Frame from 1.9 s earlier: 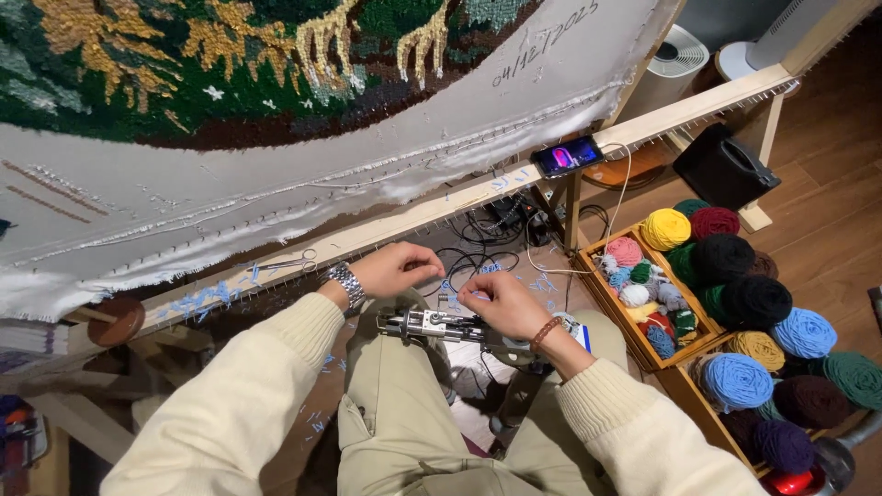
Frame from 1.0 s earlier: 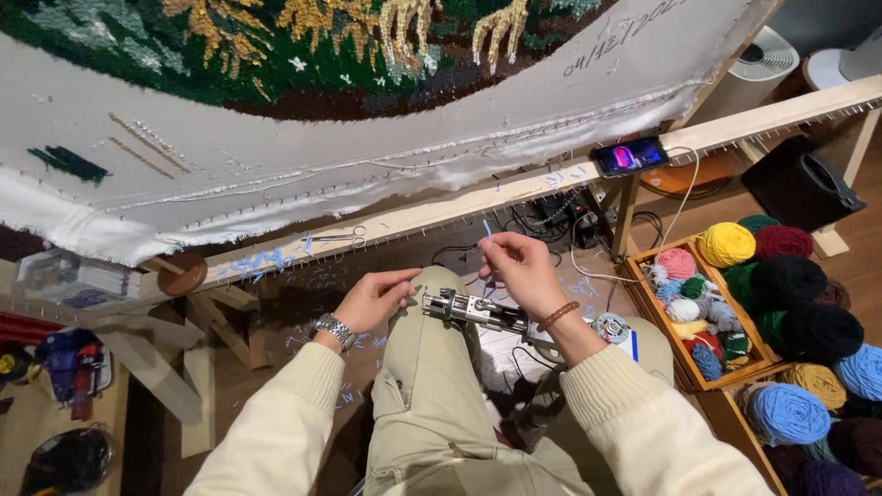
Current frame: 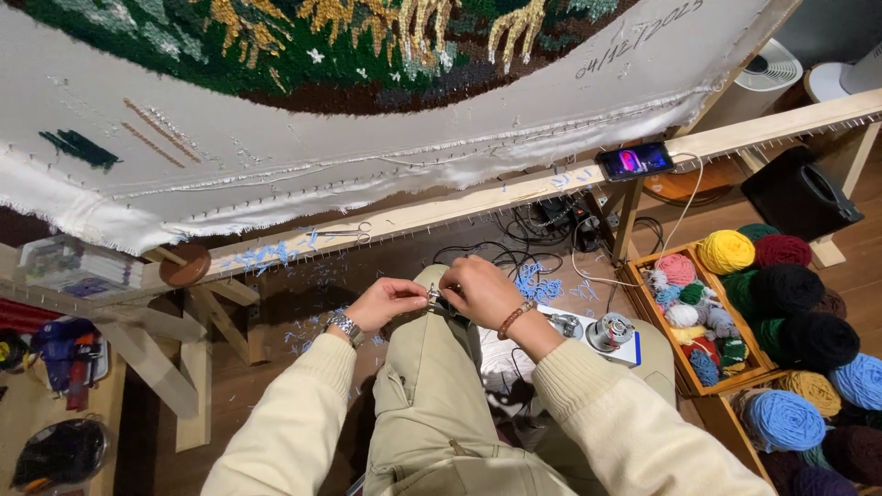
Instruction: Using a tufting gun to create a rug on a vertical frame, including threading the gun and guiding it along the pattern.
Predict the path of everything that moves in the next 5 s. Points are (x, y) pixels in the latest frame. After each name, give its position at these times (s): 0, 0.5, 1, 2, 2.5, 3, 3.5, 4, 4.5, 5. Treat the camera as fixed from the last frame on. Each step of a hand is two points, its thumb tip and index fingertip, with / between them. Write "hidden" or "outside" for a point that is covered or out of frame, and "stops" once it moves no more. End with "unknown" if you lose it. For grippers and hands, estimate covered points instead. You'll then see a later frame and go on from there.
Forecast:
left hand: (426, 303)/(429, 292) (428, 307)/(428, 288) (427, 304)/(430, 293) (423, 306)/(423, 290) (426, 308)/(425, 294) (422, 304)/(429, 300) (421, 312)/(421, 310) (425, 310)/(428, 299) stops

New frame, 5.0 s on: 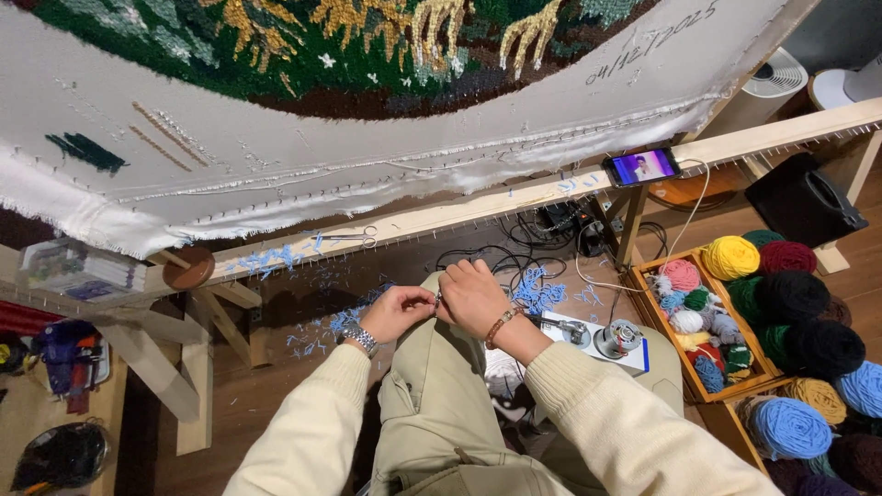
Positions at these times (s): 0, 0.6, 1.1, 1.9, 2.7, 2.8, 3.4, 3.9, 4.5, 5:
left hand: (434, 312)/(438, 305) (436, 311)/(441, 302) (436, 316)/(438, 309) (437, 313)/(439, 305) (436, 314)/(438, 303) (435, 315)/(438, 303) (446, 292)/(452, 276) (453, 287)/(458, 277) (457, 288)/(462, 280) (460, 288)/(465, 271)
right hand: (439, 302)/(451, 295) (455, 293)/(459, 295) (444, 299)/(453, 300) (449, 301)/(457, 301) (456, 283)/(464, 291) (456, 283)/(463, 290) (461, 275)/(468, 279) (481, 266)/(474, 260) (474, 274)/(467, 277) (478, 276)/(477, 283)

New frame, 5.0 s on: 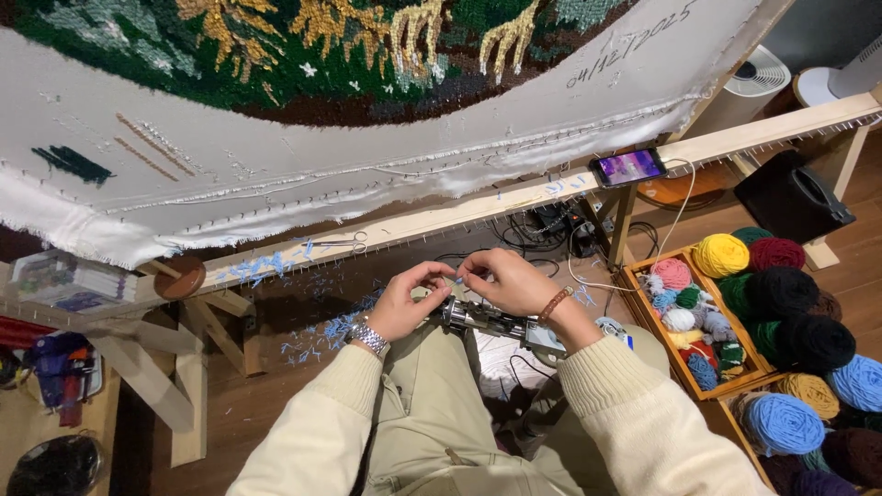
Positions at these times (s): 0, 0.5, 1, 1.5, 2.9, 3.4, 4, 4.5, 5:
wire needle threader with yarn tassel: hidden hidden hidden hidden hidden (420, 302) (429, 296) (444, 297) (463, 176)
light blue yarn strand: (458, 280) (455, 280) (455, 279) (446, 282) hidden hidden hidden hidden (442, 295)
left hand: (448, 291)/(453, 274) (453, 286)/(453, 280) (455, 293)/(448, 270) (437, 289)/(437, 288) (362, 335)/(365, 331) (420, 277)/(427, 263) (434, 246)/(437, 239) (441, 251)/(443, 240) (439, 338)/(432, 298)
right hand: (465, 278)/(464, 285) (462, 275)/(449, 275) (464, 272)/(450, 264) (455, 286)/(447, 283) (445, 301)/(437, 291) (435, 244)/(427, 236) (451, 217)/(449, 209) (463, 175)/(461, 172) (507, 111)/(504, 116)

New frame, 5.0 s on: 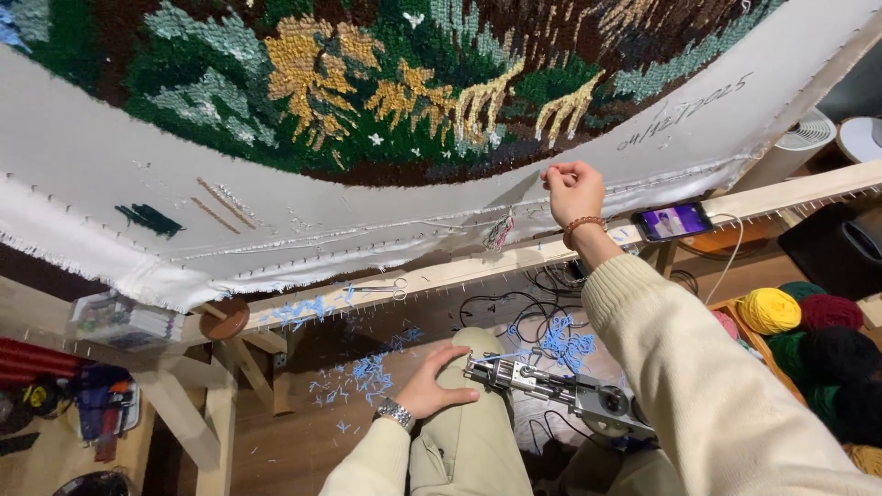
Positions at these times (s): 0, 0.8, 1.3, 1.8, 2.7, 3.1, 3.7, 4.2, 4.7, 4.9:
silver and blue tufting gun: (568, 394) (571, 388) (605, 380) (682, 281) outside hidden hidden hidden hidden hidden
light blue yarn strand: (493, 358) (493, 358) (537, 324) (605, 176) outside hidden hidden hidden hidden hidden
left hand: (477, 393)/(468, 348) (487, 387)/(482, 364) (515, 358)/(512, 352) (546, 231)/(551, 243) outside outside outside outside outside outside
right hand: (551, 168)/(547, 172) (658, 388)/(627, 377) (659, 440)/(655, 400) (740, 384)/(735, 320) outside unknown

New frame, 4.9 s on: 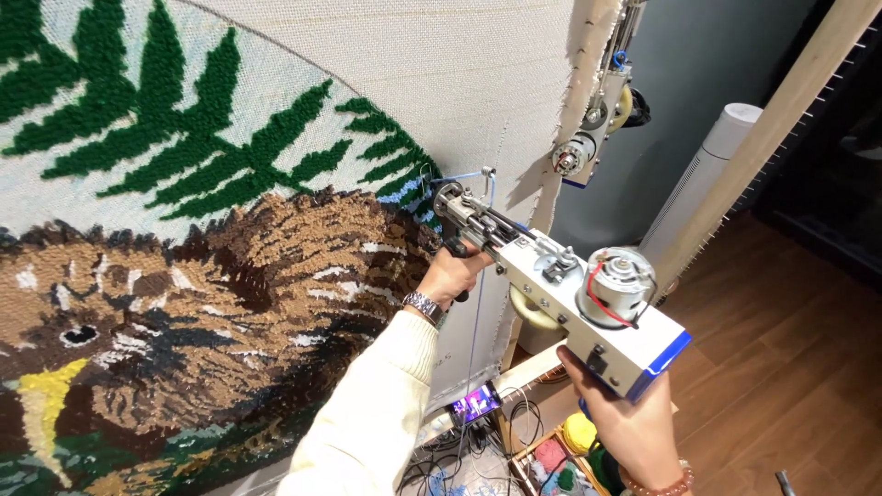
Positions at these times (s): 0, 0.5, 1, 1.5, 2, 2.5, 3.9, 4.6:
silver and blue tufting gun: (554, 287) (525, 275) (523, 276) (565, 279) (616, 285) (647, 287) (575, 279) (567, 280)
light blue yarn strand: (463, 175) (447, 168) (463, 172) (462, 168) (489, 171) (515, 167) (470, 174) (465, 174)
left hand: (493, 253)/(487, 265) (473, 250)/(462, 250) (473, 248)/(460, 267) (496, 254)/(486, 265) (526, 272)/(529, 279) (465, 233)/(466, 215) (493, 250)/(494, 242) (475, 237)/(471, 266)
right hand: (562, 366)/(610, 330) (540, 359)/(565, 309) (543, 359)/(566, 300) (585, 366)/(598, 321) (633, 362)/(644, 363) (656, 364)/(668, 385) (589, 359)/(603, 325) (580, 355)/(594, 332)

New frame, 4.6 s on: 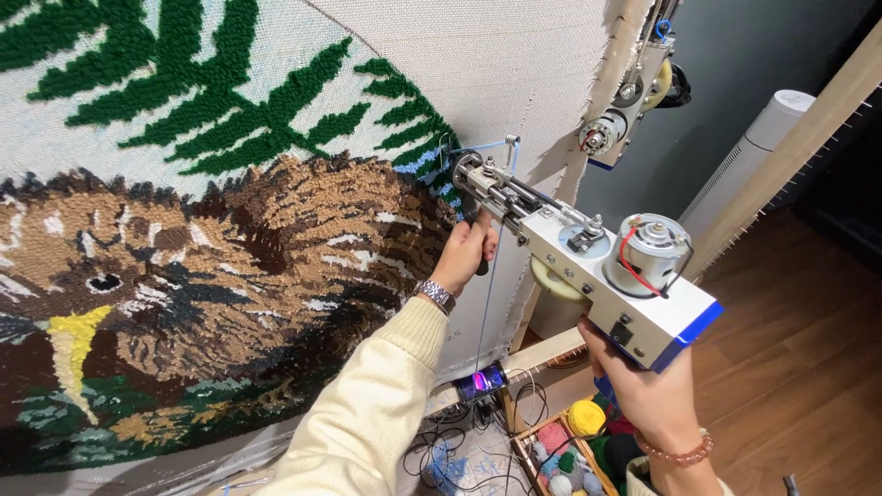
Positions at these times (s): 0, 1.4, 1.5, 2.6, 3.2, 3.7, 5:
silver and blue tufting gun: (579, 259) (594, 250) (604, 254) (663, 277) (681, 274) (649, 273) (613, 256)
light blue yarn strand: (482, 146) (486, 140) (492, 143) (541, 137) (543, 134) (518, 149) (496, 149)
left hand: (489, 212)/(484, 241) (506, 247)/(512, 248) (509, 249)/(514, 256) (449, 159)/(454, 157) (495, 260)/(512, 225) (512, 267)/(524, 253) (526, 258)/(524, 246)
right hand: (584, 333)/(601, 312) (598, 328)/(612, 305) (607, 329)/(618, 315) (668, 351)/(677, 323) (683, 357)/(695, 331) (656, 356)/(660, 335) (623, 333)/(630, 317)

